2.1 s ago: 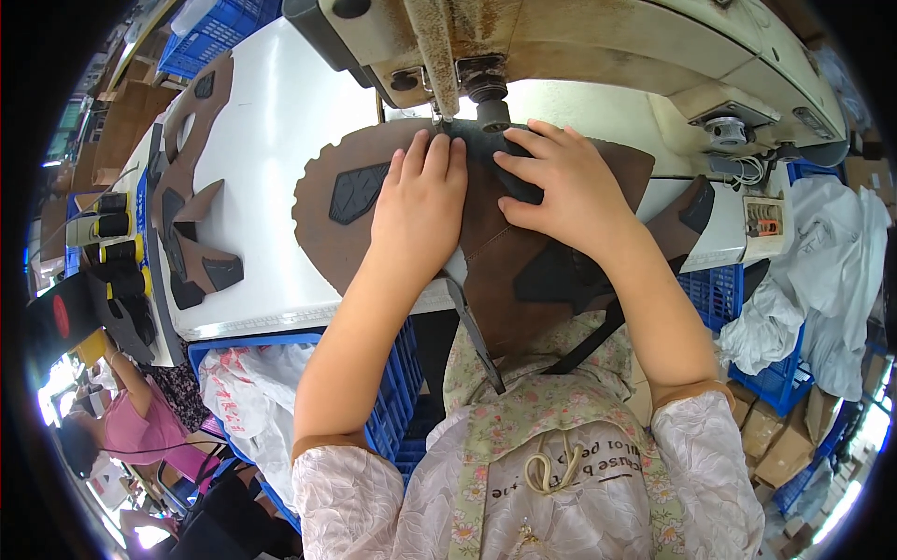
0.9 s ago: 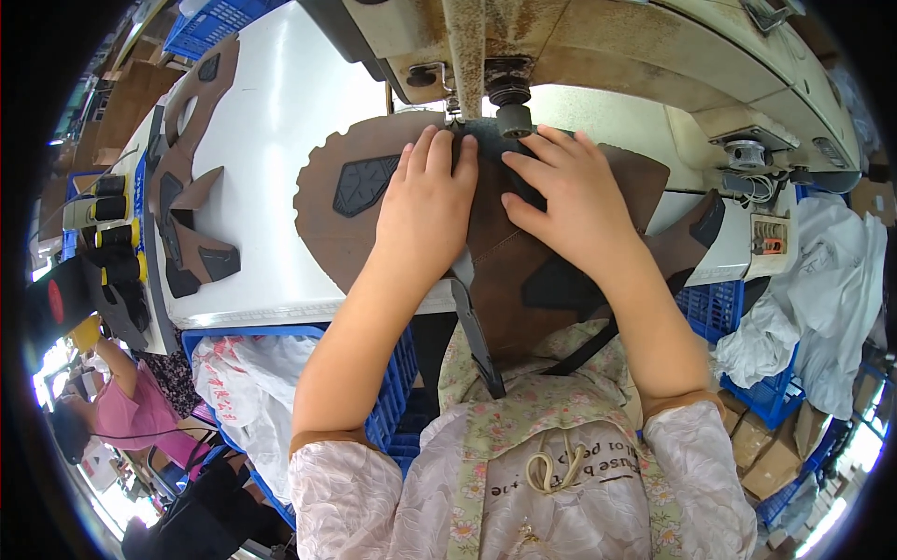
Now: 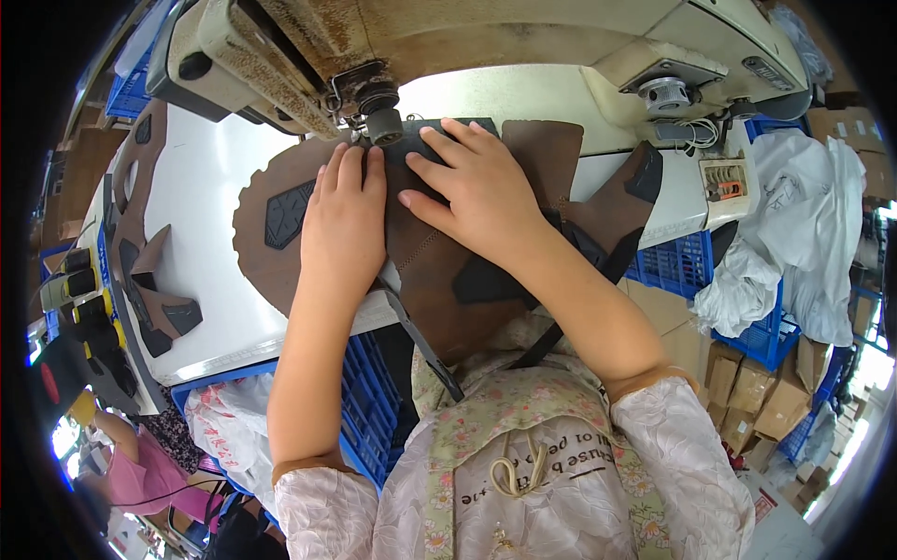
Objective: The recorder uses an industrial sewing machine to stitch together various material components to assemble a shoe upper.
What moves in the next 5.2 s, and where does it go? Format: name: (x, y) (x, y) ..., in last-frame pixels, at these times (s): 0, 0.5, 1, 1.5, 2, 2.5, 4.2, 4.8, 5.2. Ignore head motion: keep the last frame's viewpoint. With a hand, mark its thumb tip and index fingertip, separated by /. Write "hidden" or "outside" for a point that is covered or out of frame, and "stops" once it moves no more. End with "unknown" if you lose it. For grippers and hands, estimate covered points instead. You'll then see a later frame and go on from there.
brown and black shoe upper: (413, 228) (411, 229) (417, 228) (411, 231) (395, 229) (385, 220) (358, 201) (355, 198) (351, 192)
left hand: (371, 198)/(373, 150) (374, 195)/(371, 150) (354, 215)/(368, 157) (343, 220)/(363, 165) (333, 202)/(358, 156) (321, 201)/(355, 157) (331, 167)/(335, 121) (328, 161)/(333, 117) (314, 203)/(314, 145)

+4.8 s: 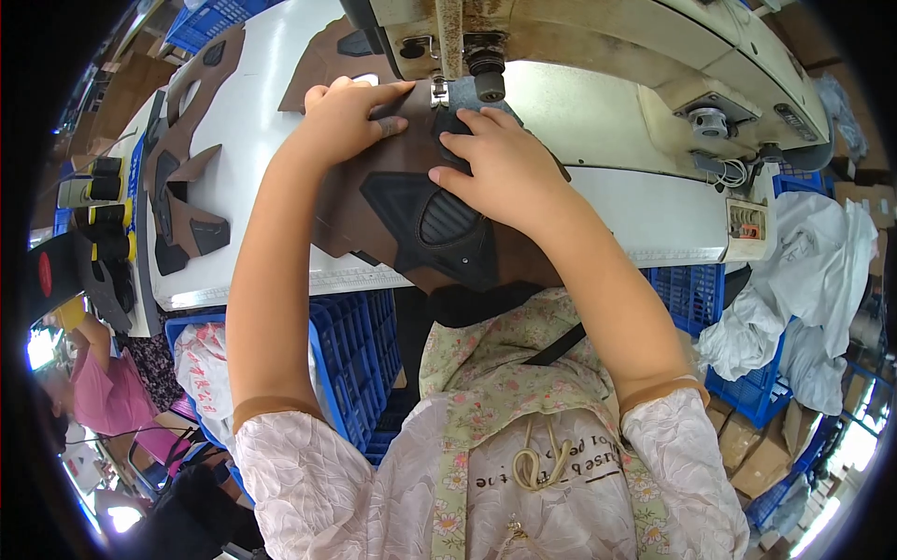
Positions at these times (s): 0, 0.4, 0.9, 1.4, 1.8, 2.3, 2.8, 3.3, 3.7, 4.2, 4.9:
brown and black shoe upper: (416, 161) (416, 153) (421, 157) (428, 153) (434, 149) (436, 138) (439, 138) (430, 143) (435, 137) stops
left hand: (397, 123)/(412, 85) (379, 154)/(392, 103) (371, 196)/(383, 120) (388, 192)/(395, 122) (411, 184)/(410, 118) (406, 162)/(410, 102) (415, 159)/(389, 117) (394, 149)/(352, 141) (383, 104)/(374, 108) (432, 220)/(461, 150) (418, 215)/(436, 163)
right hand: (439, 174)/(453, 142) (449, 186)/(455, 148) (445, 190)/(460, 153) (460, 177)/(466, 140) (479, 149)/(470, 119) (481, 131)/(472, 110) (490, 126)/(473, 101) (507, 128)/(490, 104) (501, 129)/(485, 105) (481, 137)/(482, 112) (479, 153)/(485, 117)

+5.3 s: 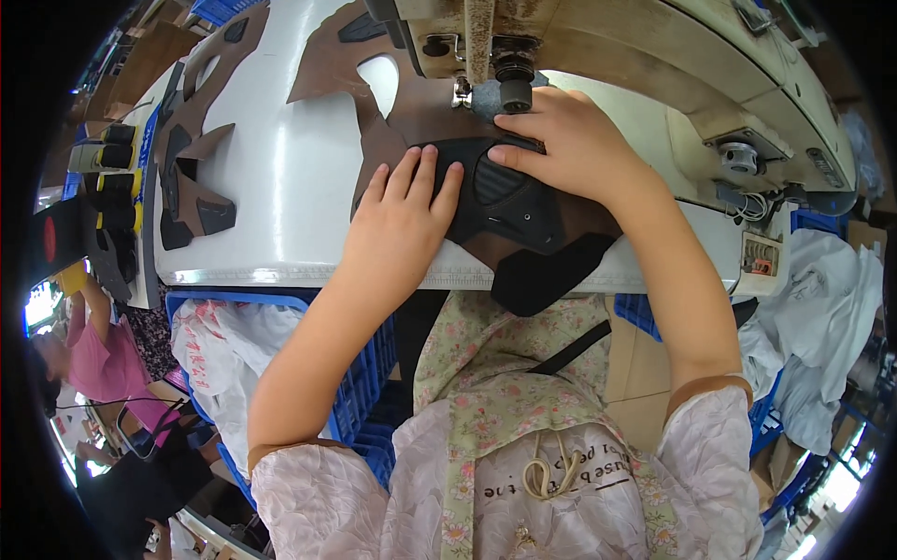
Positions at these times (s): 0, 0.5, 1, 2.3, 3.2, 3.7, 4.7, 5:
brown and black shoe upper: (457, 134) (448, 134) (444, 133) (440, 122) (425, 127) (438, 123) stops
left hand: (426, 215)/(454, 162) (385, 191)/(421, 146) (374, 186)/(415, 145) (373, 164)/(420, 127) (325, 106)/(375, 76) (422, 165)/(460, 128) (410, 157)/(452, 137) (410, 156)/(452, 137)
right hand: (497, 159)/(507, 123) (474, 178)/(497, 136) (468, 184)/(494, 137) (480, 173)/(506, 125) (445, 189)/(481, 136) (488, 144)/(480, 121) (499, 141)/(486, 122) (501, 140)/(488, 122)

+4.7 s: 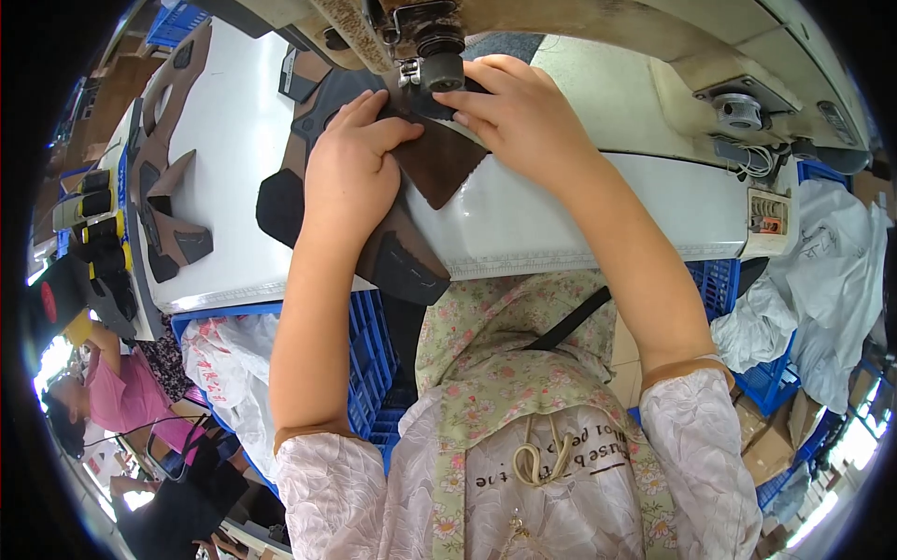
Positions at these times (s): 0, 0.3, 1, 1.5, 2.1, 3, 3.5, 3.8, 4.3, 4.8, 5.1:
brown and black shoe upper: (392, 109) (394, 108) (392, 101) (393, 97) (394, 94) (402, 92) (407, 97) (403, 103) (396, 113) (401, 109) (407, 106)
left hand: (366, 151)/(409, 122) (366, 151)/(409, 121) (380, 143)/(420, 120) (394, 127)/(422, 110) (397, 124)/(423, 107) (380, 127)/(417, 115) (356, 131)/(401, 118) (349, 130)/(397, 120) (333, 157)/(387, 122) (333, 149)/(383, 122) (343, 144)/(385, 121)
right hand: (460, 118)/(443, 100) (462, 116)/(445, 98) (463, 108)/(447, 88) (463, 91)/(446, 77) (461, 90)/(447, 74) (563, 27)/(567, 0) (591, 78)/(580, 45) (587, 80)/(591, 46) (567, 105)/(563, 78) (635, 57)/(628, 53) (593, 43)/(615, 50)

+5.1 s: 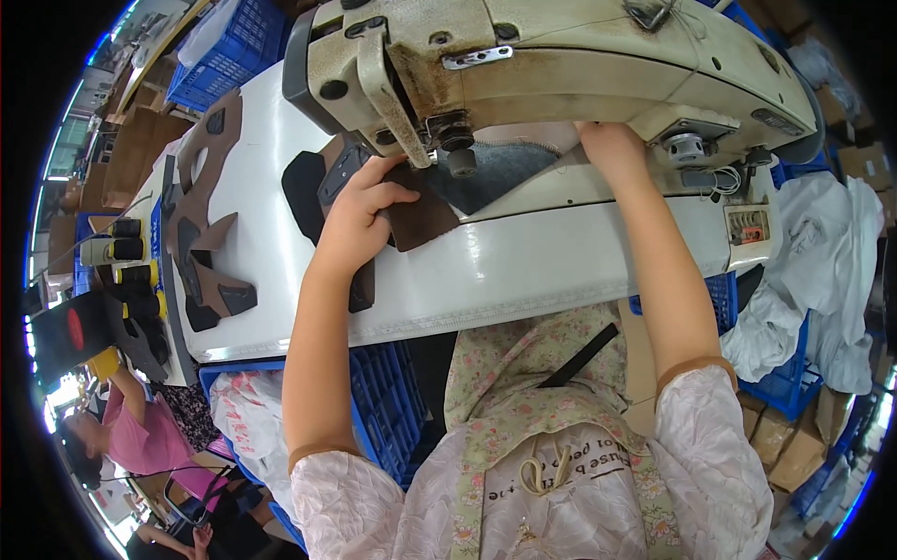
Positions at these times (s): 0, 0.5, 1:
right hand: (570, 107)/(590, 108) (566, 119)/(573, 129) (584, 152)/(568, 121)

